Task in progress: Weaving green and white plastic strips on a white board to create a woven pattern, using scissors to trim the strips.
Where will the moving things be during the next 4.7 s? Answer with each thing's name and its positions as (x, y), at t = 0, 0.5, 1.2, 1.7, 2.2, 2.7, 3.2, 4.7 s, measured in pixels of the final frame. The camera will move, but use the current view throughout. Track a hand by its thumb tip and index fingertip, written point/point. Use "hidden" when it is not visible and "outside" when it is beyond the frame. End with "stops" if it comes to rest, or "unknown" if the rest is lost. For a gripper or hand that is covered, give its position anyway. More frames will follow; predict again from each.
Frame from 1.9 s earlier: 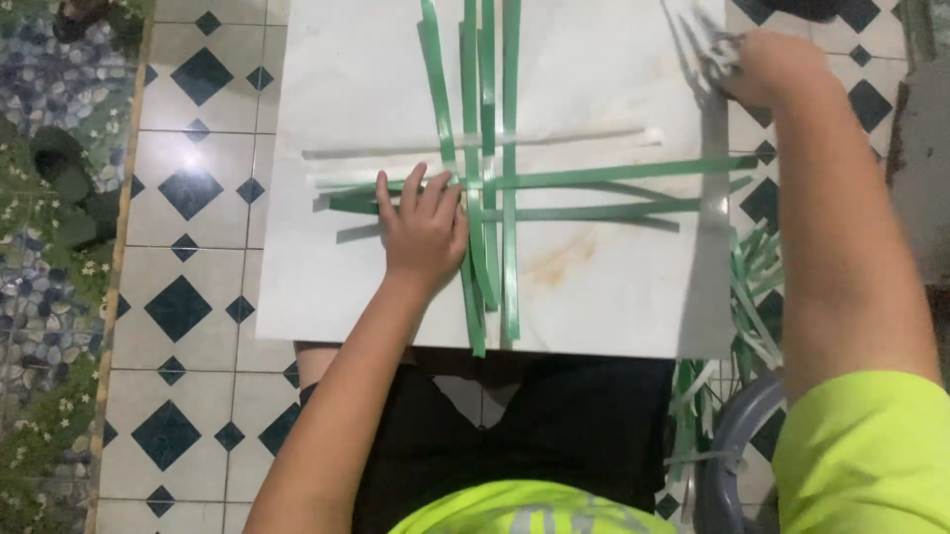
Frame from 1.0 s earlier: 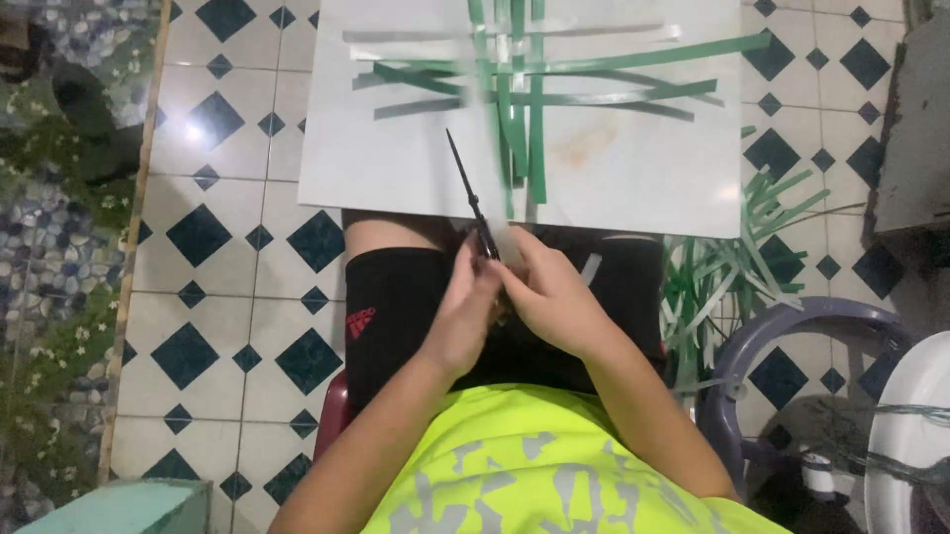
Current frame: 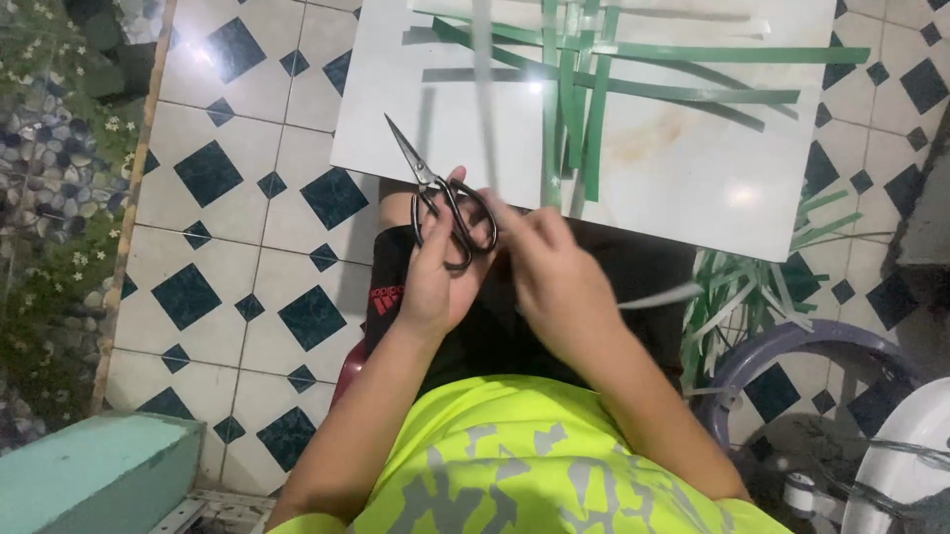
black metal scissors: (438, 190) (486, 178) (501, 207) (620, 142) (392, 235) (349, 216) (382, 216) (347, 247)
long translucent white plastic strip: (497, 208) (504, 278) (496, 284) (248, 289) (180, 220) (191, 285) (184, 238) (281, 215)
left hand: (445, 207)/(461, 170) (503, 216)/(513, 181) (495, 242)/(504, 223) (211, 143)/(234, 138) (116, 257)/(169, 245) (158, 290)/(203, 297) (158, 239)/(197, 253) (270, 206)/(279, 246)
right hand: (514, 250)/(485, 196) (524, 255)/(501, 249) (479, 239)/(508, 218) (652, 199)/(591, 161) (414, 261)/(360, 230) (355, 242)/(338, 238) (410, 240)/(367, 230) (327, 248)/(346, 267)

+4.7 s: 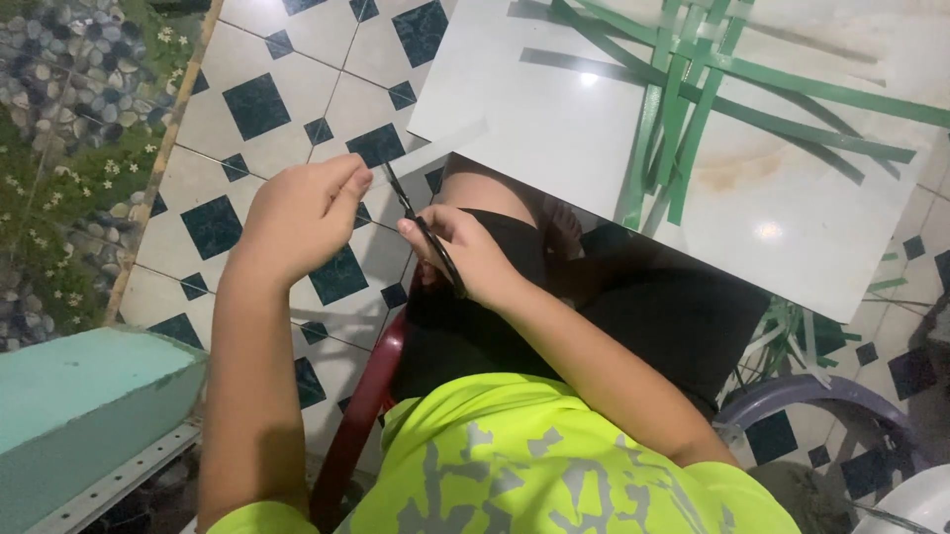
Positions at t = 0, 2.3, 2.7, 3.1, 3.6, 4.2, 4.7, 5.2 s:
black metal scissors: (419, 225) outside outside (903, 1) stops
long translucent white plastic strip: (364, 181) (433, 194) (470, 262) (660, 381) (793, 360) (756, 286) (663, 240) (664, 228)
left hand: (356, 170)/(354, 213) (221, 352)/(103, 483) outside/(22, 296) (325, 143)/(389, 180) (522, 314)/(545, 292) (461, 201)/(455, 152) (642, 214)/(619, 153) (600, 178)/(558, 109)
right hand: (400, 224)/(413, 246) outside/(877, 12) outside (644, 382)/(693, 282) (897, 344)/(904, 305) (885, 305)/(923, 279) (774, 277)/(795, 264) (739, 275)/(758, 264)

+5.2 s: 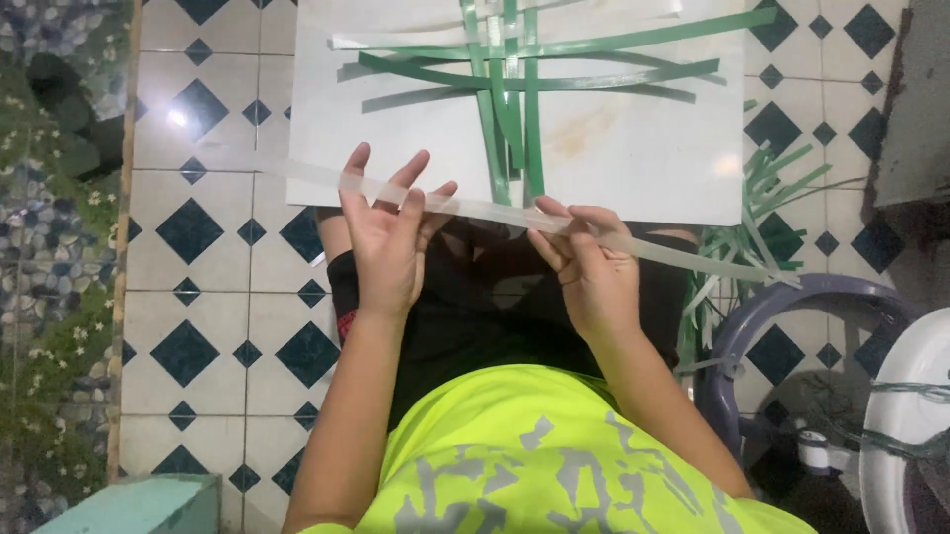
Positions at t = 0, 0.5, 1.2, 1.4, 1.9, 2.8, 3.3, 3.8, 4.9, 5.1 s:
long translucent white plastic strip: (490, 211) (501, 225) (514, 200) (581, 201) (724, 162) (754, 107) (686, 93) (637, 77) (666, 81) (667, 81)
left hand: (416, 191)/(364, 149) (408, 187)/(421, 179) (509, 174)/(537, 141) (593, 177)/(614, 129) (737, 166)/(745, 134) (655, 107)/(674, 56) (650, 81)/(660, 38) outside (555, 68)/(597, 36) (555, 71)/(598, 36)
right hand: (571, 225)/(575, 210) (558, 236)/(545, 215) (583, 272)/(578, 197) (597, 203)/(611, 167) (705, 186)/(714, 159) (772, 75)/(793, 48) (684, 77)/(689, 44) (638, 74)/(636, 45) (663, 80)/(686, 65) (664, 75)/(681, 57)

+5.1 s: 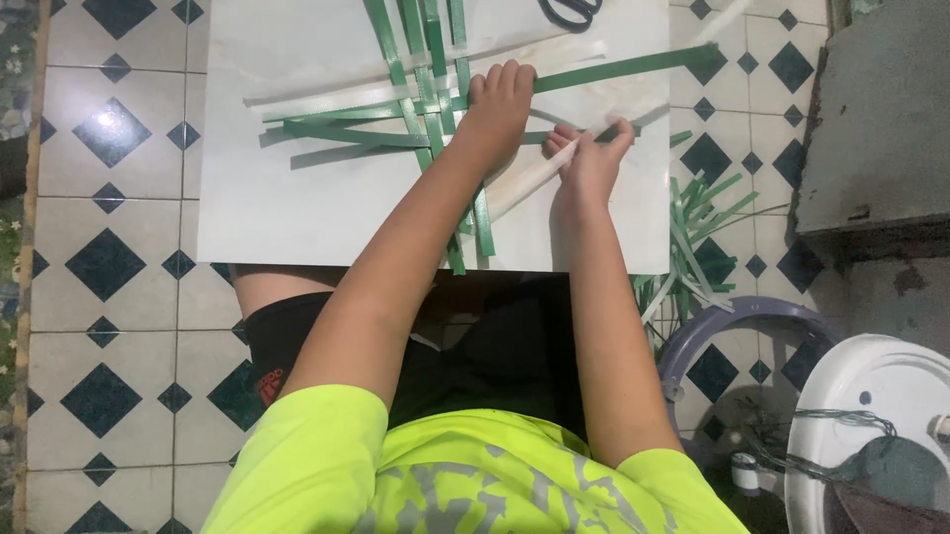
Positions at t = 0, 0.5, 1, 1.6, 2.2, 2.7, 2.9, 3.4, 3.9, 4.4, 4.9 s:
long translucent white plastic strip: (594, 142) (568, 151) (545, 137) (543, 190) (541, 165) (512, 151) (506, 145) (506, 153) (502, 163) stops
woven lattice of green and white strips: (436, 107) (439, 104) (434, 103) (437, 104) (436, 101) (449, 106) (446, 109) (454, 108) stops
left hand: (489, 122)/(529, 90) (506, 108)/(533, 96) (509, 80)/(500, 42) (470, 64)/(475, 57) (478, 66)/(483, 63) (493, 86)/(494, 86) (495, 86)/(492, 75) (500, 80)/(490, 37) (503, 79)/(495, 37) stops
right hand: (590, 136)/(607, 118) (569, 127)/(574, 101) (559, 154)/(546, 128) (563, 205)/(549, 183) (548, 179)/(536, 157) (517, 120)/(515, 133) (506, 151)/(507, 134) (500, 154)/(500, 117) (520, 151)/(520, 111) (519, 171)/(520, 137) (555, 122)/(564, 93)

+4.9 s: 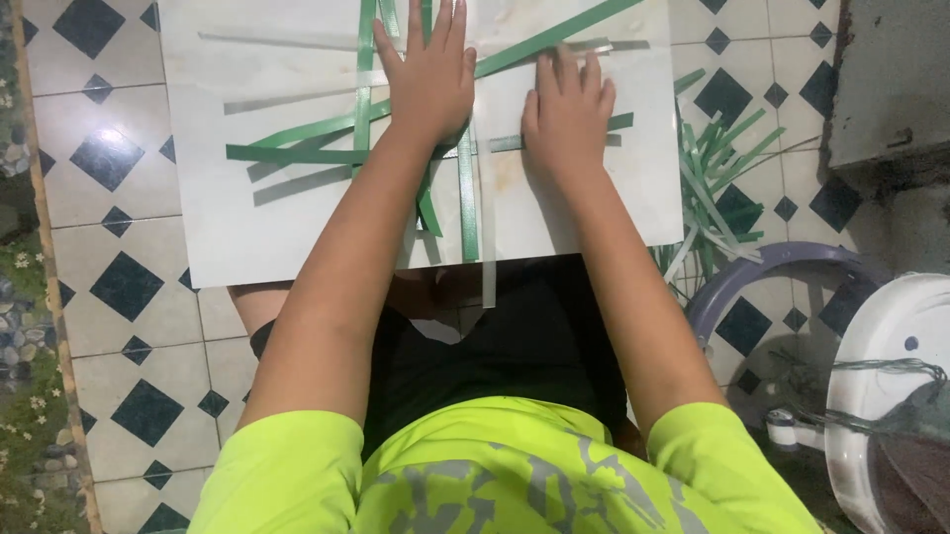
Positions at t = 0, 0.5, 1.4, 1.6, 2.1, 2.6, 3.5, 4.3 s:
woven lattice of green and white strips: (423, 92) (422, 88) (412, 87) (408, 93) (404, 98) (405, 101) (413, 103) (413, 103)
left hand: (471, 48)/(461, 0) (474, 54)/(479, 5) (431, 32)/(438, 21) (448, 115)/(455, 70) (431, 124)/(445, 81) (417, 121)/(439, 83) (454, 165)/(463, 107) (454, 164)/(461, 107)
right hand: (536, 94)/(543, 58) (531, 85)/(543, 43) (522, 152)/(515, 134) (510, 152)/(504, 141) (494, 135)/(498, 130) (468, 168)/(471, 133) (478, 195)/(499, 171) (496, 189)/(507, 173)

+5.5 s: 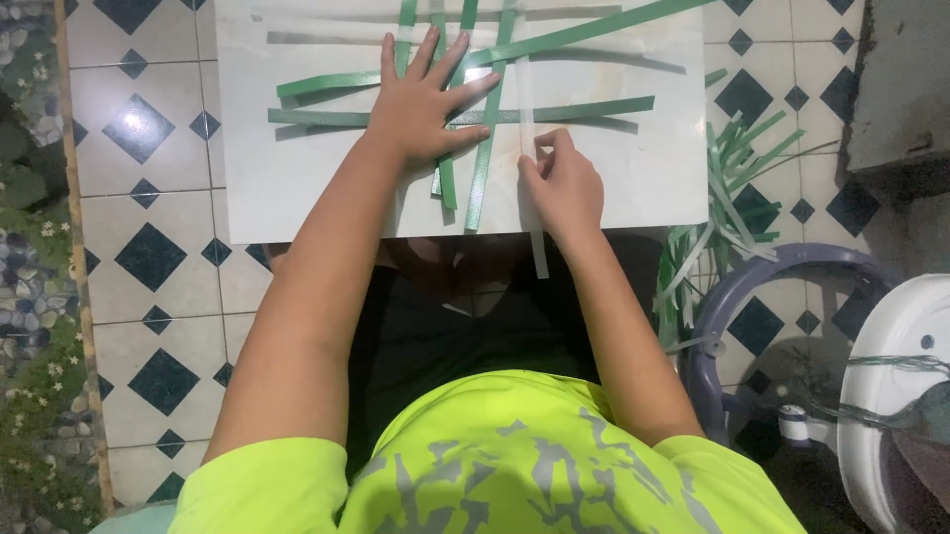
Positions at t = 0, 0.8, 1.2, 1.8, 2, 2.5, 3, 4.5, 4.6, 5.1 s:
long translucent white plastic strip: (527, 122) (518, 115) (515, 118) (516, 127) (516, 124) (517, 121) (516, 121) (473, 126) stops
woven lattice of green and white strips: (454, 68) (456, 63) (451, 63) (454, 68) (458, 66) (456, 62) (456, 62) (389, 71) stops
left hand: (493, 129)/(499, 78) (452, 76)/(460, 51) (419, 49)/(433, 42) (466, 97)/(464, 56) (483, 121)/(468, 54) (485, 124)/(479, 70) (482, 119)/(479, 71) (288, 91)/(295, 62) (290, 105)/(288, 70) (349, 141)/(328, 48)
right hand: (528, 158)/(538, 149) (518, 144)/(533, 163) (517, 146)/(537, 177) (518, 145)/(534, 181) (516, 145)/(530, 180) (515, 145)/(532, 178) (514, 151)/(527, 187) (464, 99)/(479, 48) stops

